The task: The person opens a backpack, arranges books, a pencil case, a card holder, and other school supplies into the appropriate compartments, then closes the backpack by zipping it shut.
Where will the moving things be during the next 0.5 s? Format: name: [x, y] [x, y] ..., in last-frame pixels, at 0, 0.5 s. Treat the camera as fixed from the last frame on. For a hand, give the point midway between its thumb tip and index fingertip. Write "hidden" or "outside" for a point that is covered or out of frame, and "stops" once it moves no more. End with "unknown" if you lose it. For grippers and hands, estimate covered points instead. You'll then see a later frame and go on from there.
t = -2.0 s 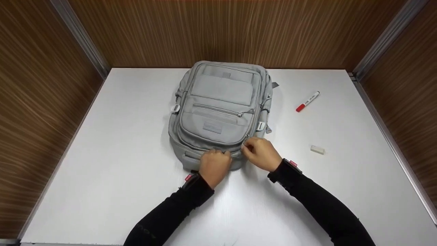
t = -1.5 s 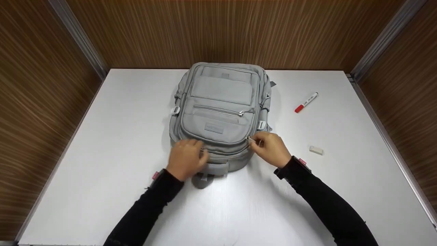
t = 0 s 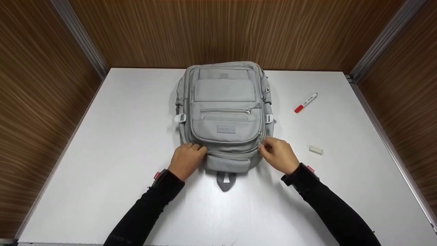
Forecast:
left hand: [205, 150] [210, 157]

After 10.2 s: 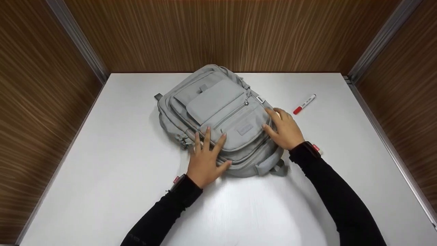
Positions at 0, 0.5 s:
right hand: [267, 117] [266, 127]

